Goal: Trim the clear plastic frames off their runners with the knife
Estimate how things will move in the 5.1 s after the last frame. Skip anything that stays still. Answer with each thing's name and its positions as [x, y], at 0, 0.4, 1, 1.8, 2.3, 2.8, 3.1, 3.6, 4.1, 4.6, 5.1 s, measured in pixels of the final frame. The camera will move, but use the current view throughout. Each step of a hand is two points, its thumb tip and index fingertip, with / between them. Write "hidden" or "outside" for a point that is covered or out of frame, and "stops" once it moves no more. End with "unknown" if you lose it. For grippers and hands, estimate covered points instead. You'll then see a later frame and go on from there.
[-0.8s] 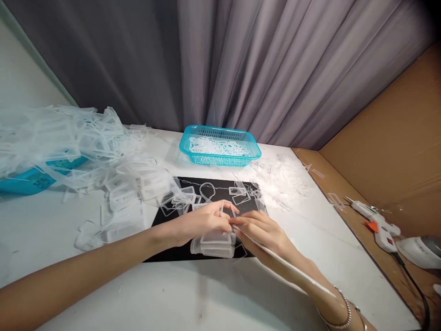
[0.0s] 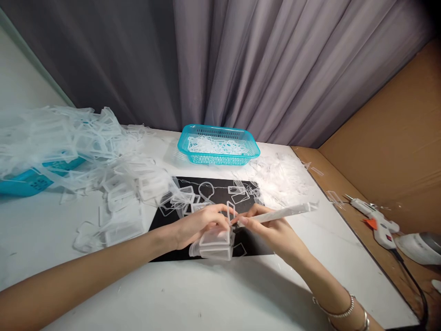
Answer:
white wrapped craft knife: [276, 215] [276, 217] [278, 226] [293, 204] [298, 225] [298, 240] [296, 241] [274, 287] [275, 288] [288, 218] [285, 215]
strip of clear plastic frames: [215, 242] [221, 246] [222, 246] [225, 239] [226, 248] [225, 246] [226, 246] [220, 250] [218, 243] [229, 233] [231, 232]
left hand: [232, 226]/[239, 216] [233, 232]/[239, 216] [234, 230]/[238, 217] [232, 214]/[236, 205] [234, 223]/[238, 217] [233, 222]/[232, 228] [231, 221]/[230, 230] [234, 215]/[235, 247] [235, 213]/[235, 237] [235, 216]/[237, 231] [232, 220]/[236, 230]
right hand: [242, 219]/[249, 230] [241, 220]/[249, 231] [241, 217]/[239, 227] [258, 206]/[262, 216] [252, 219]/[249, 228] [248, 225]/[246, 232] [250, 223]/[246, 232] [242, 233]/[238, 237] [245, 238]/[239, 246] [251, 213]/[255, 228] [250, 209]/[254, 223]

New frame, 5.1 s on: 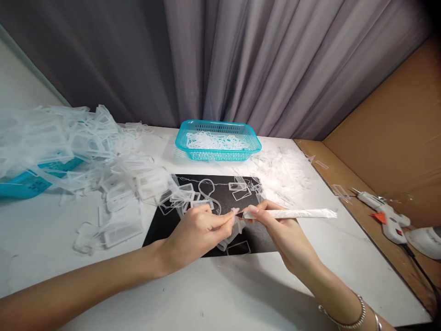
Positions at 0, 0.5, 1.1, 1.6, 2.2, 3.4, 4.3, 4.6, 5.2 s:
white wrapped craft knife: [288, 213] [293, 219] [295, 230] [293, 247] [289, 253] [291, 220] [284, 240] stops
left hand: [232, 219]/[236, 228] [233, 219]/[237, 231] [232, 220]/[234, 234] [229, 218]/[227, 235] [229, 220]/[233, 232] [233, 223]/[240, 231] [236, 223]/[237, 237] [234, 225]/[233, 235] [229, 231]/[227, 238]
right hand: [251, 207]/[255, 222] [250, 210]/[252, 224] [246, 216]/[253, 231] [244, 218]/[245, 230] [244, 220]/[242, 233] [247, 213]/[255, 229] [243, 220]/[247, 238] [243, 220]/[247, 237] [243, 221]/[245, 234]

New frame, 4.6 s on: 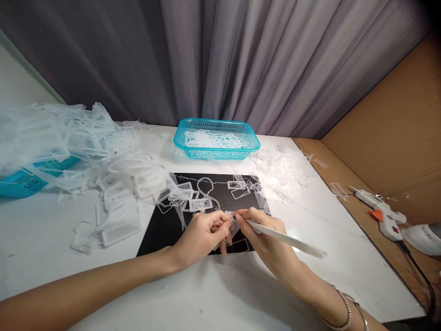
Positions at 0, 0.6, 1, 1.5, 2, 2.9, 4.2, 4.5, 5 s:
white wrapped craft knife: [281, 237] [280, 236] [281, 216] [279, 205] [274, 215] [267, 224] [271, 227] [273, 228] [278, 237]
strip of clear plastic frames: [232, 227] [232, 229] [232, 231] [222, 231] [218, 237] [217, 248] stops
left hand: [232, 223]/[231, 233] [228, 229]/[225, 237] [229, 231]/[228, 239] [229, 216]/[216, 223] [223, 211]/[222, 210] [212, 245]/[218, 255] [213, 246]/[218, 243] [214, 246]/[216, 245] [215, 248]/[214, 250]
right hand: [241, 218]/[245, 235] [241, 219]/[243, 232] [240, 220]/[251, 234] [246, 210]/[250, 222] [241, 219]/[249, 232] [233, 231]/[239, 246] [231, 229]/[242, 244] [230, 230]/[240, 246] [230, 237]/[238, 253]

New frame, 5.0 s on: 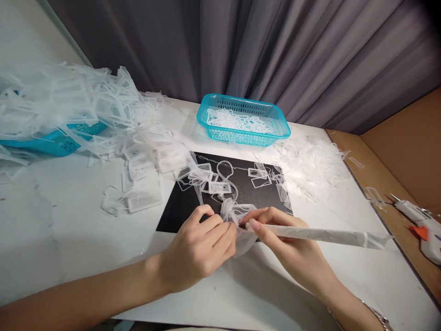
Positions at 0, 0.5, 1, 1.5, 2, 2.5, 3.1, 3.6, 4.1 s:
white wrapped craft knife: [314, 234] [317, 244] [312, 281] [286, 289] [329, 232] [316, 234] [316, 260] [312, 264] [311, 237]
left hand: [233, 231]/[232, 232] [235, 230]/[235, 233] [236, 229]/[231, 242] [235, 229]/[234, 240] [233, 227]/[238, 235] [236, 231]/[235, 243] [234, 232]/[234, 245] [235, 235]/[237, 247] [230, 250]/[236, 268]
right hand: [253, 224]/[261, 241] [253, 228]/[260, 243] [250, 231]/[249, 245] [250, 236]/[242, 247] [265, 217]/[266, 233] [256, 224]/[266, 244] [253, 230]/[249, 241] [255, 225]/[250, 237] [264, 208]/[262, 217]

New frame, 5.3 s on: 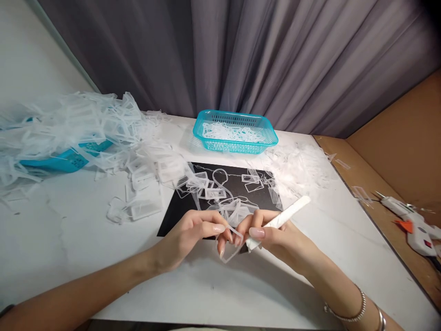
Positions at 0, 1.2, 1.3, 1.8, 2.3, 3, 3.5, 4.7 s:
white wrapped craft knife: [279, 221] [277, 195] [275, 196] [280, 197] [286, 196] [286, 199] [290, 205] [291, 252]
strip of clear plastic frames: [233, 230] [235, 220] [237, 219] [236, 216] [243, 217] [245, 219] [244, 221] [238, 216]
left hand: [224, 226]/[230, 243] [227, 220]/[225, 223] [231, 217]/[226, 218] [230, 206]/[228, 213] [235, 205]/[237, 201] [239, 210]/[242, 200] [240, 213]/[245, 201] [238, 211]/[239, 194]
right hand: [250, 231]/[262, 242] [247, 206]/[253, 215] [245, 206]/[253, 216] [252, 201]/[260, 212] [256, 197]/[264, 207] [253, 200]/[262, 211] [249, 206]/[259, 217] [248, 217]/[244, 231]

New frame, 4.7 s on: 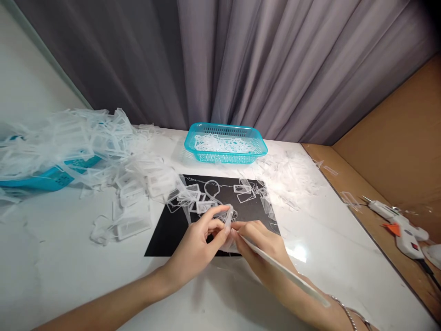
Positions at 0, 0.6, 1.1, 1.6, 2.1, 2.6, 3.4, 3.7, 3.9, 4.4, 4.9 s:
white wrapped craft knife: [283, 268] [305, 215] [309, 202] [278, 210] [284, 207] [301, 273] [290, 283] [307, 262] [317, 237] [339, 214] [300, 237]
strip of clear plastic frames: [229, 232] [232, 223] [233, 229] [230, 244] [227, 240] [230, 243] [225, 244] [220, 236] [220, 235] [214, 233] [223, 227]
left hand: [230, 227]/[232, 208] [221, 219]/[222, 200] [223, 219]/[230, 212] [233, 232]/[231, 244] [222, 227]/[218, 241] [225, 234]/[222, 246] [217, 226]/[210, 245] [214, 218]/[206, 235] [213, 214]/[208, 229] [213, 209]/[207, 224] [229, 232]/[234, 215]
right hand: [239, 232]/[235, 248] [269, 200]/[267, 207] [268, 200]/[273, 211] [251, 212]/[261, 222] [253, 211]/[263, 221] [246, 243]/[245, 254] [247, 239]/[239, 253] [255, 232]/[250, 242] [259, 226]/[256, 234] [278, 203]/[277, 210] [251, 230]/[258, 244]

